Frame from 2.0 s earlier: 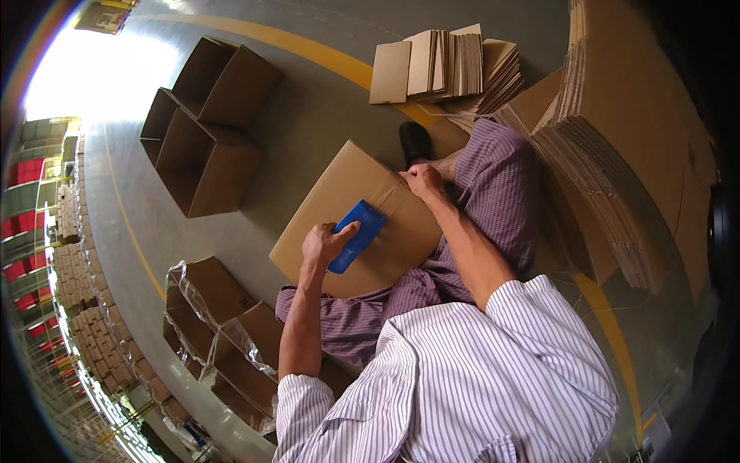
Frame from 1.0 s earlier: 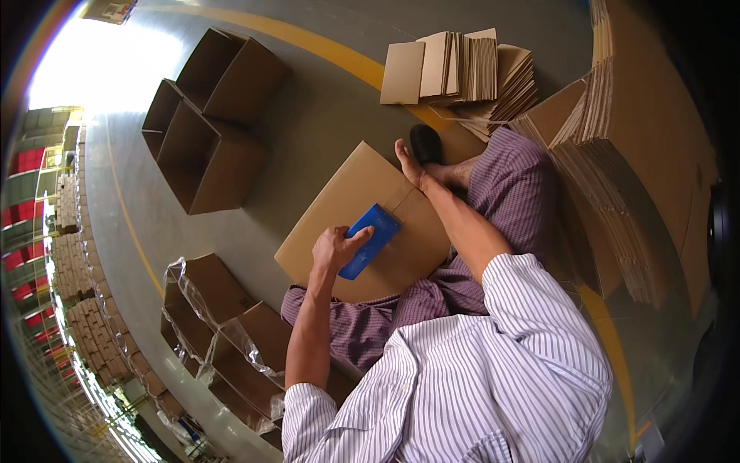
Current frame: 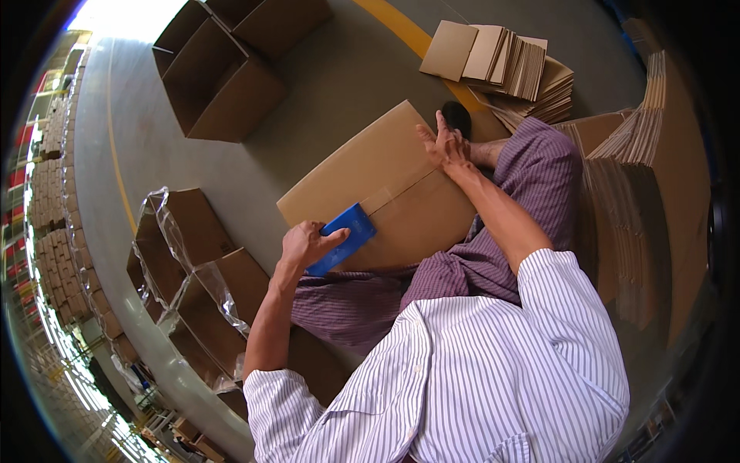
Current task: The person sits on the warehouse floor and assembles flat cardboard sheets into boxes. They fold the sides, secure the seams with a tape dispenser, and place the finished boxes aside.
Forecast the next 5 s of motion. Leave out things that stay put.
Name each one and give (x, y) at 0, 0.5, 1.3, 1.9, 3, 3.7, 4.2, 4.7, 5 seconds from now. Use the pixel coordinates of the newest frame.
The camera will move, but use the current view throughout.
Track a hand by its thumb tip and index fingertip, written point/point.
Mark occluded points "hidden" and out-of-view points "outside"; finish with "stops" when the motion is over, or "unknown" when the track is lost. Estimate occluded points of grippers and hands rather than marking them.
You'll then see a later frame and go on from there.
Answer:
blue tape dispenser: (342, 237) (349, 234) (310, 258) (283, 285) (322, 254) (321, 258) (294, 255) (291, 240) (306, 224)
left hand: (346, 233)/(328, 232) (351, 232)/(331, 232) (303, 261)/(295, 257) (275, 292)/(262, 280) (314, 257)/(307, 252) (318, 256)/(314, 252) (321, 258)/(308, 262) (291, 249)/(284, 244) (317, 237)/(306, 240)
right hand: (417, 129)/(440, 114) (359, 172)/(361, 145) (351, 182)/(354, 154) (341, 203)/(344, 173) (315, 246)/(307, 212) (318, 248)/(300, 218) (315, 250)/(298, 218) (327, 236)/(315, 207) (374, 238)/(363, 204)

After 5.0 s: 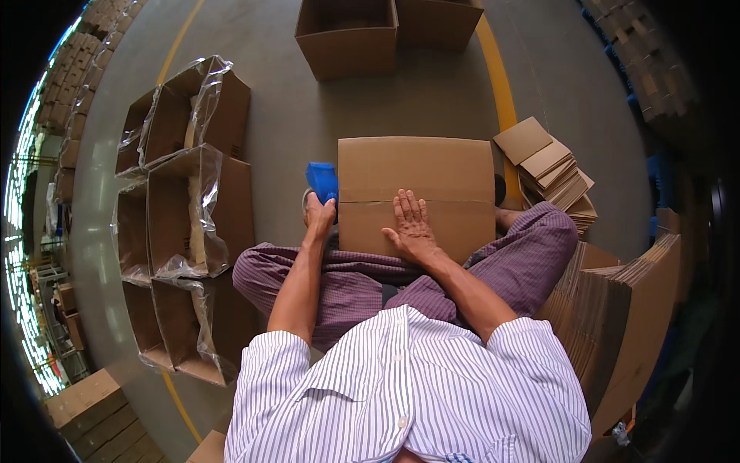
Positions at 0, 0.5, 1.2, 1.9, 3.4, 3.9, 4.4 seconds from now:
blue tape dispenser: (320, 185) (313, 160) (429, 181) (454, 167) (454, 167) (454, 159) (412, 184)
closed cardboard box: (416, 198) (417, 197) (419, 155) (420, 157) (408, 164) (413, 161) (416, 137)
left hand: (332, 199)/(319, 196) (334, 182)/(323, 175) (418, 201)/(430, 186) (357, 180)/(336, 190) (338, 162)/(336, 165) (482, 191)/(467, 169) (408, 198)/(425, 191)
right hand: (385, 231)/(397, 197) (448, 229)/(479, 210) (474, 203)/(478, 196) (471, 184)/(474, 177) (492, 212)/(480, 210) (444, 222)/(423, 227) (424, 204)/(426, 203)

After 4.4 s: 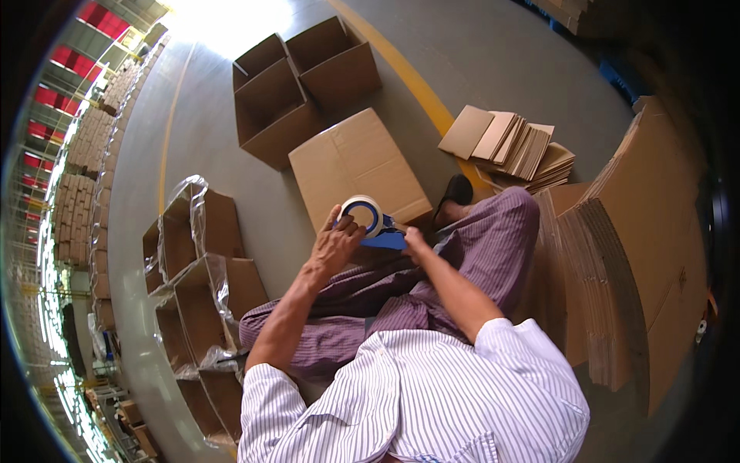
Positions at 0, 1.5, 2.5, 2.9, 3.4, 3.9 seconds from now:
blue tape dispenser: (372, 226) (296, 276) (304, 283) (305, 281) (303, 277) (301, 275)
left hand: (353, 241)/(364, 229) (291, 273)/(284, 273) (301, 275)/(293, 279) (304, 273)/(293, 277) (305, 270)/(292, 272) (303, 269)/(290, 270)
right hand: (389, 238)/(393, 236) (439, 194)/(440, 198) (431, 208)/(443, 203) (400, 260)/(402, 255) (388, 258)/(386, 250) (383, 245)/(382, 246)

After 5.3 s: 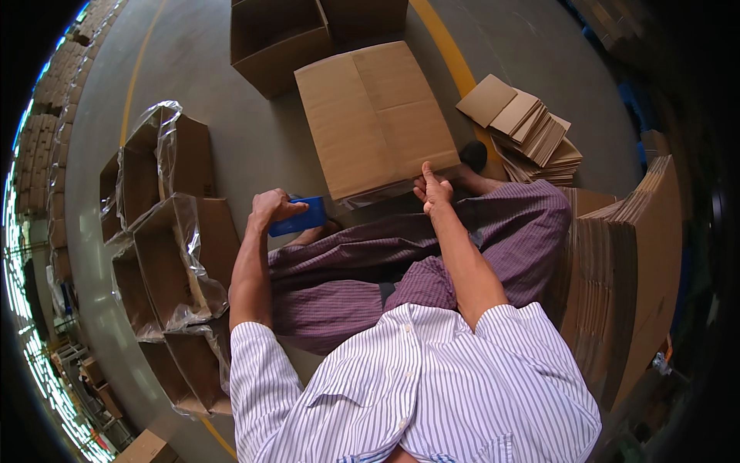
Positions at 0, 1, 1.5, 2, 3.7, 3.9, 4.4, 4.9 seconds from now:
blue tape dispenser: (296, 215) (381, 109) stops
closed cardboard box: (376, 119) (376, 119) (376, 119) (376, 119) (376, 119) (376, 119) (373, 114) (380, 147)
left hand: (305, 207)/(285, 207) (379, 130)/(376, 115) (379, 179)/(377, 172) (385, 187)/(384, 171) (328, 193)/(329, 192) (334, 181)/(332, 182) (335, 181)/(330, 183) (347, 218)/(317, 212)
right hand: (423, 161)/(425, 174) (418, 178)/(416, 183) (407, 172)/(408, 164) (411, 180)/(402, 166) (468, 151)/(460, 154) (463, 142)/(454, 146) (457, 146)/(450, 151) (442, 197)/(450, 198)

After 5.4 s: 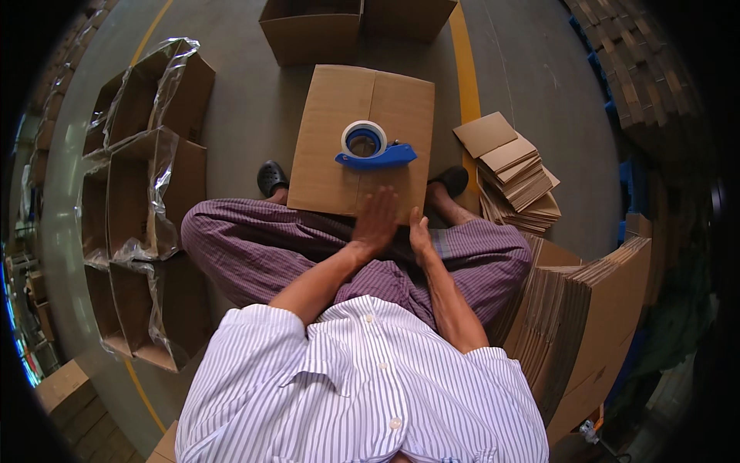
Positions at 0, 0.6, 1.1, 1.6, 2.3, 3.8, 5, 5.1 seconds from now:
blue tape dispenser: (371, 146) (371, 146) (371, 146) (368, 145) (289, 102) (331, 124) (322, 182) (326, 193)
closed cardboard box: (363, 142) (359, 143) (363, 138) (357, 140) (359, 141) (351, 180) stops
left hand: (395, 221)/(396, 196) (345, 228)/(341, 194) (297, 196)/(292, 177) (356, 179)/(362, 147) (289, 129)/(281, 121) (308, 144)/(317, 131) (295, 200)/(307, 179) (301, 205)/(306, 183)
right hand: (413, 206)/(418, 214) (415, 204)/(412, 206) (402, 199)/(417, 195) (398, 201)/(413, 201) (372, 128)/(388, 104) (352, 185)/(354, 162) (363, 187)/(357, 177) (366, 184)/(358, 183)

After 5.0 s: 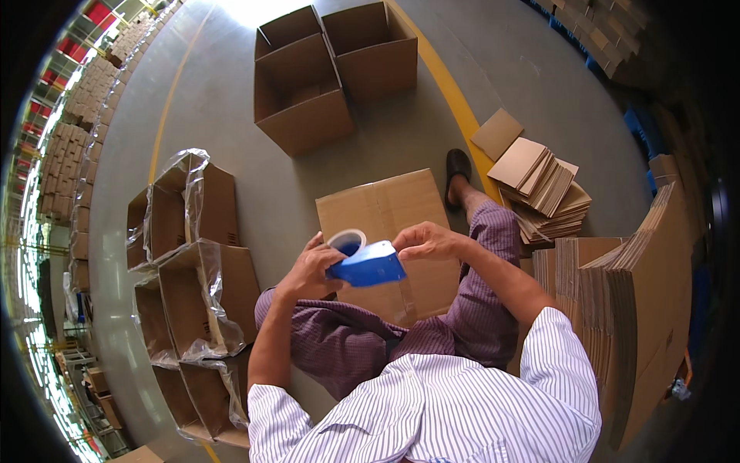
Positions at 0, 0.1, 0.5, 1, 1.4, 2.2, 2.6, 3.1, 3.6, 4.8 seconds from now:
blue tape dispenser: (362, 260) (368, 270) (268, 233) (269, 220) (272, 221) (271, 223) (268, 221) (270, 225) (292, 216) (401, 285)
left hand: (342, 283)/(348, 262) (348, 287)/(348, 266) (271, 239)/(258, 228) (274, 217)/(255, 216) (279, 217)/(260, 216) (274, 220)/(258, 213) (270, 219)/(256, 214) (270, 225)/(259, 219) (302, 225)/(288, 223) (371, 217)/(370, 198)
right hand: (399, 257)/(391, 249) (401, 252)/(394, 253) (448, 172)/(446, 176) (442, 166)/(443, 166) (438, 173)/(440, 169) (391, 210)/(391, 193) (392, 211)/(392, 195) (393, 214)/(394, 197) (393, 215)/(392, 199) (385, 207)/(379, 192)

